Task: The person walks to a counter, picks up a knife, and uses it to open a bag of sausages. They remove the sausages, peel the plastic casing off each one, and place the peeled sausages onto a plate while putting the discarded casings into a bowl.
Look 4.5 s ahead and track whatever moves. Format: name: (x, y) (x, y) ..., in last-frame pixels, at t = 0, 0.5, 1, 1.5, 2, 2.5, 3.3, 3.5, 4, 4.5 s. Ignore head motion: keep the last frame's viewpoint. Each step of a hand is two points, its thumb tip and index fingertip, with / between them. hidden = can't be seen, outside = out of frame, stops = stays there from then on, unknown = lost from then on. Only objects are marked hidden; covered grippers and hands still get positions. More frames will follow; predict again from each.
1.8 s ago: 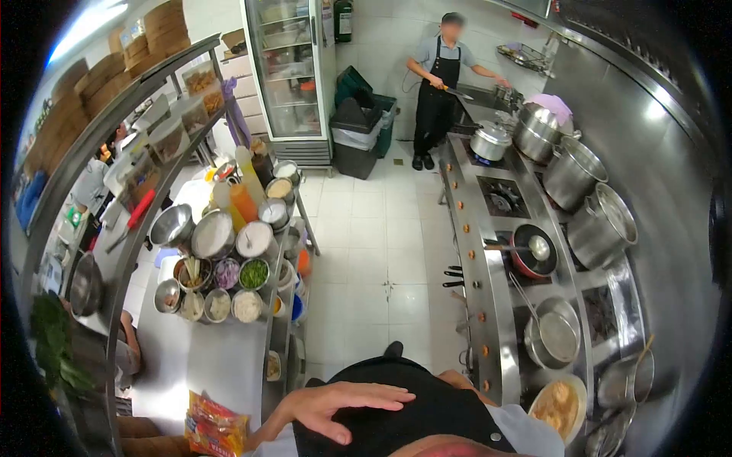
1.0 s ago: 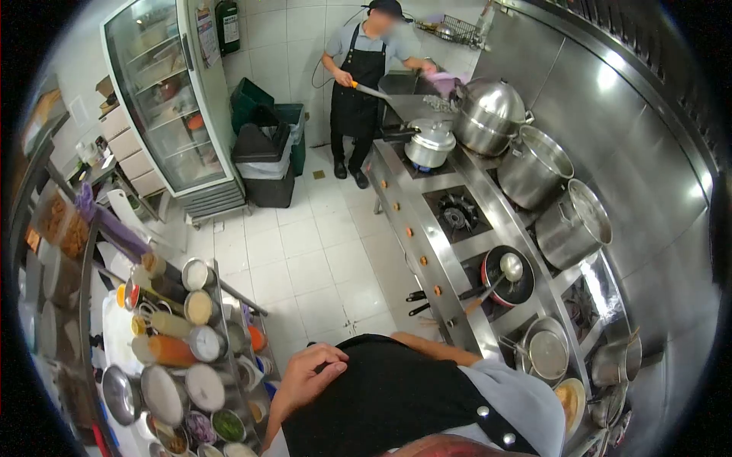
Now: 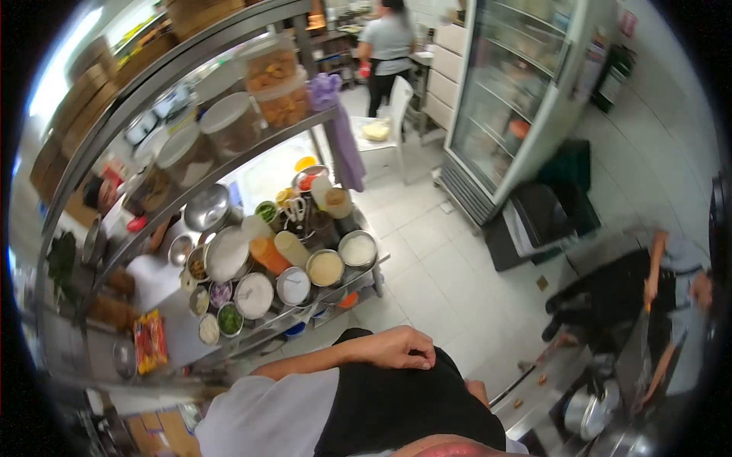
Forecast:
small knife with dark handle: hidden hidden hidden hidden hidden hidden hidden hidden (298, 196) (277, 221)
left hand: (429, 366)/(426, 361) (316, 376)/(336, 357) (216, 317)/(244, 304) (240, 322)/(265, 299) (298, 312)/(295, 284) (314, 337)/(302, 334) (274, 348)/(263, 339) (288, 350)/(277, 345) (331, 337)/(315, 335) (282, 308)/(280, 298)
right hand: (464, 381)/(462, 386) (448, 313)/(449, 320) (419, 320)/(426, 328) (422, 294)/(428, 304) (312, 186)/(320, 185) (302, 185)/(299, 186) (304, 192)/(302, 192) (305, 192)/(302, 191) (289, 176)/(290, 173) (301, 187)/(296, 185)

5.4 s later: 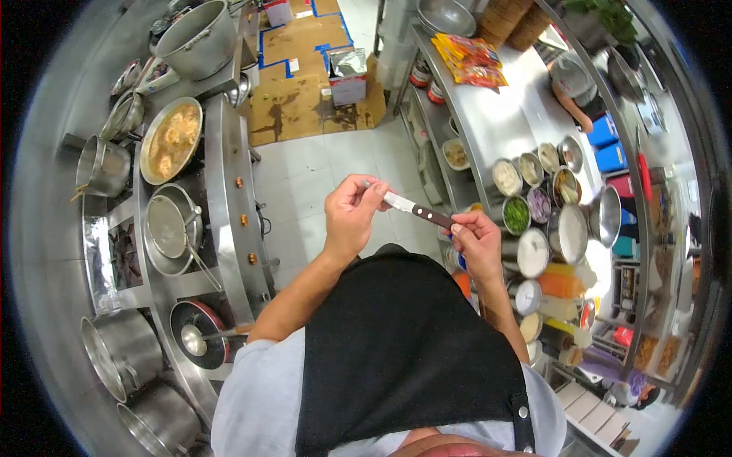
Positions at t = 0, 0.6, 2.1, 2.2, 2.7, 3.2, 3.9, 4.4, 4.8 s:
small knife with dark handle: (412, 207) (323, 79) (339, 9) (344, 9) outside outside outside hidden hidden
left hand: (380, 184)/(382, 186) (318, 67)/(318, 69) (257, 31)/(259, 36) (261, 22)/(262, 27) outside outside outside outside outside
right hand: (454, 226)/(453, 219) (329, 90)/(328, 99) (336, 9)/(338, 13) (341, 9)/(342, 11) outside outside outside outside outside

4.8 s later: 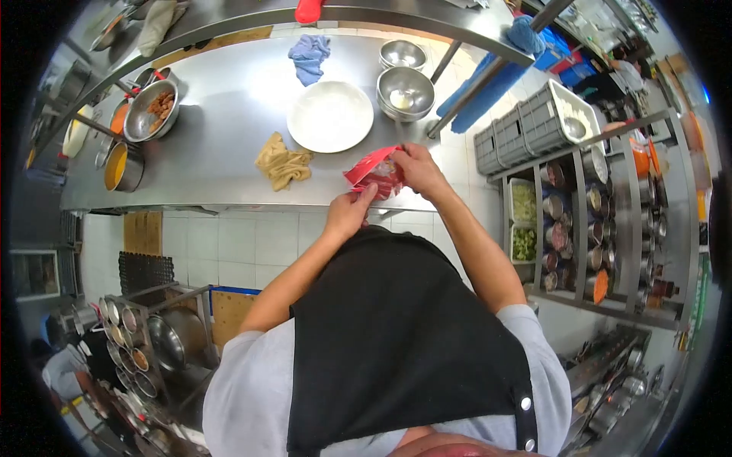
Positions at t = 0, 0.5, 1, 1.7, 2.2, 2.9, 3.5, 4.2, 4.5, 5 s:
small knife with dark handle: hidden hidden (402, 156) (438, 165) (430, 170) (425, 177) (378, 158) (344, 153) (337, 158) (409, 162)
red sausage bag: (376, 173) (362, 179) (391, 151) (385, 153) (367, 160) (356, 168) (363, 167) (351, 176) (350, 175) (344, 174)
left hand: (374, 193)/(367, 207) (365, 198)/(361, 212) (391, 202)/(382, 197) (396, 175)/(389, 175) (370, 180)/(370, 181) (332, 177)/(321, 174) (342, 159)/(340, 159) (330, 164)/(329, 164) (331, 163)/(328, 164) (318, 158)/(318, 160)
right hand: (392, 152)/(389, 162) (385, 172)/(388, 171) (404, 165)/(402, 164) (447, 172)/(444, 169) (441, 173)/(436, 169) (434, 182)/(431, 177) (387, 167)/(388, 168) (360, 160)/(357, 162) (353, 167)/(350, 167) (416, 162)/(413, 163)

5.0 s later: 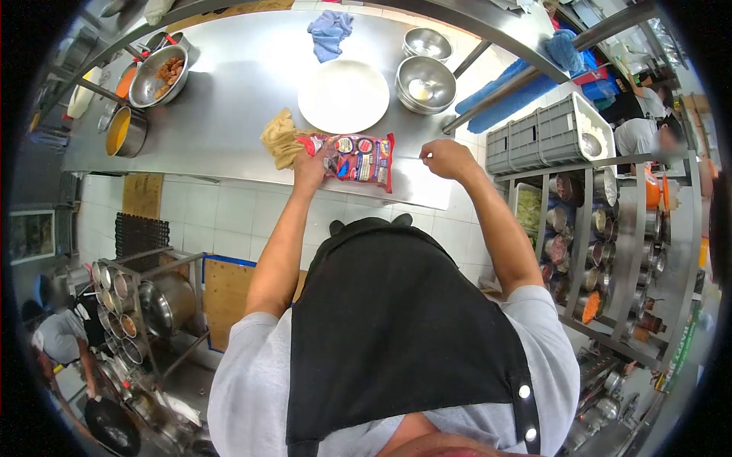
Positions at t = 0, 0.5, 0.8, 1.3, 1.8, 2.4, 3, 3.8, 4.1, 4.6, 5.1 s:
small knife with dark handle: (421, 158) (353, 138) (358, 138) (356, 144) (402, 131) (380, 129) (389, 129) (382, 143) (404, 147) (416, 142) (428, 145)
red sausage bag: (351, 160) (358, 161) (366, 162) (378, 167) (390, 157) (387, 156) (391, 159) (361, 176) (374, 163) (394, 143) (395, 147)
left hand: (326, 142)/(326, 144) (336, 139)/(343, 144) (347, 138)/(349, 140) (352, 145)/(354, 148) (373, 137)/(376, 138) (382, 127)/(378, 122) (394, 132)/(389, 130) (360, 131)/(362, 131) (366, 119)/(358, 114) (396, 147)/(384, 146) (361, 148)/(354, 148)
right hand: (427, 160)/(425, 159) (354, 152)/(360, 136) (357, 151)/(354, 136) (363, 151)/(362, 144) (398, 131)/(400, 132) (378, 136)/(376, 127) (388, 137)/(390, 126) (366, 161)/(388, 151) (394, 152)/(399, 157) (409, 150)/(410, 148) (435, 155)/(431, 143)

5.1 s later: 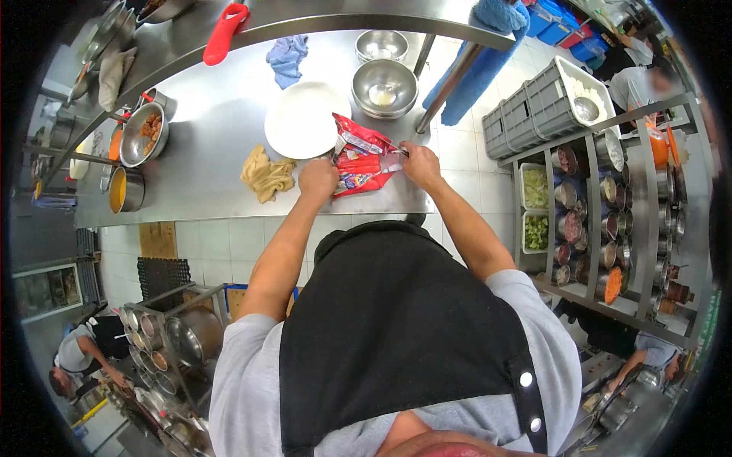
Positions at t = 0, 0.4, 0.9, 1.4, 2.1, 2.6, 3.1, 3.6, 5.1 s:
small knife with dark handle: (399, 151) (410, 150) (390, 135) (400, 136) (394, 178) (412, 151) (400, 145) (406, 154) (311, 167)
red sausage bag: (365, 160) (365, 160) (366, 158) (368, 156) (365, 153) (376, 155) (377, 157) (373, 151) (309, 141)
red sausage: hidden hidden hidden hidden hidden hidden hidden (310, 175) (221, 190)
small steel bowl: (384, 87) (384, 87) (384, 87) (384, 87) (384, 87) (384, 87) (384, 87) (384, 87) (297, 140)
left hand: (331, 169)/(326, 170) (343, 165)/(337, 154) (357, 140)/(353, 137) (343, 145)/(336, 145) (358, 189)/(358, 189) (377, 157)/(374, 152) (378, 149)/(379, 138) (316, 172)/(320, 174) (224, 192)/(223, 183)
right hand: (408, 159)/(402, 147) (406, 155)/(413, 145) (391, 140)/(396, 142) (400, 143)/(406, 144) (390, 182)/(398, 180) (400, 162)/(401, 166) (393, 153)/(392, 160) (399, 156)/(401, 152) (311, 172)/(315, 164)

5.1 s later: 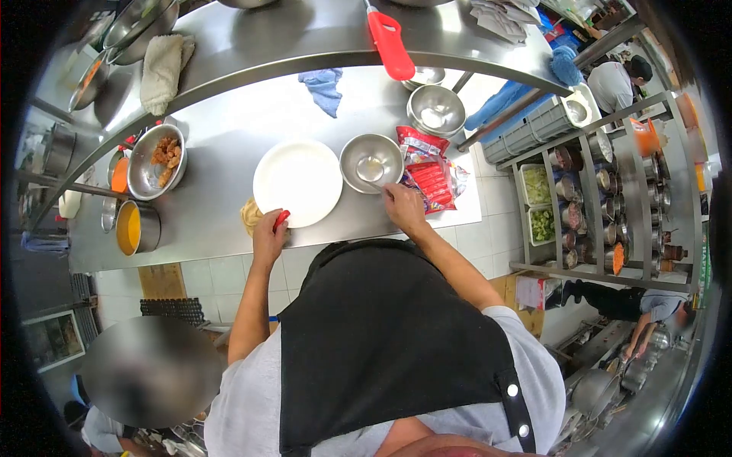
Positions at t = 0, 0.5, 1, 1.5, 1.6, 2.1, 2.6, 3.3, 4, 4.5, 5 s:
small knife with dark handle: (383, 190) (371, 179) (365, 166) (372, 162) (374, 162) (375, 172) (380, 171) (385, 167) (379, 167) (373, 167) (390, 180)
red sausage: (280, 219) (329, 180) (354, 165) (360, 160) (360, 160) (357, 161) (364, 166) (367, 155) (356, 176) (351, 161) (370, 161)
left hand: (285, 221)/(281, 212) (336, 185)/(334, 169) (362, 170)/(358, 158) (369, 166)/(364, 154) (370, 167)/(366, 154) (359, 164)/(358, 152) (362, 176)/(360, 159) (374, 160)/(369, 149) (351, 157)/(367, 157) (359, 168)/(354, 156) (377, 171)/(375, 161)
right hand: (385, 194)/(387, 186) (373, 183)/(365, 173) (369, 180)/(361, 159) (378, 169)/(370, 154) (380, 168)/(371, 153) (378, 167)/(366, 158) (381, 167)/(372, 155) (387, 165)/(378, 149) (380, 164)/(369, 154) (374, 165)/(362, 154) (386, 170)/(380, 154)

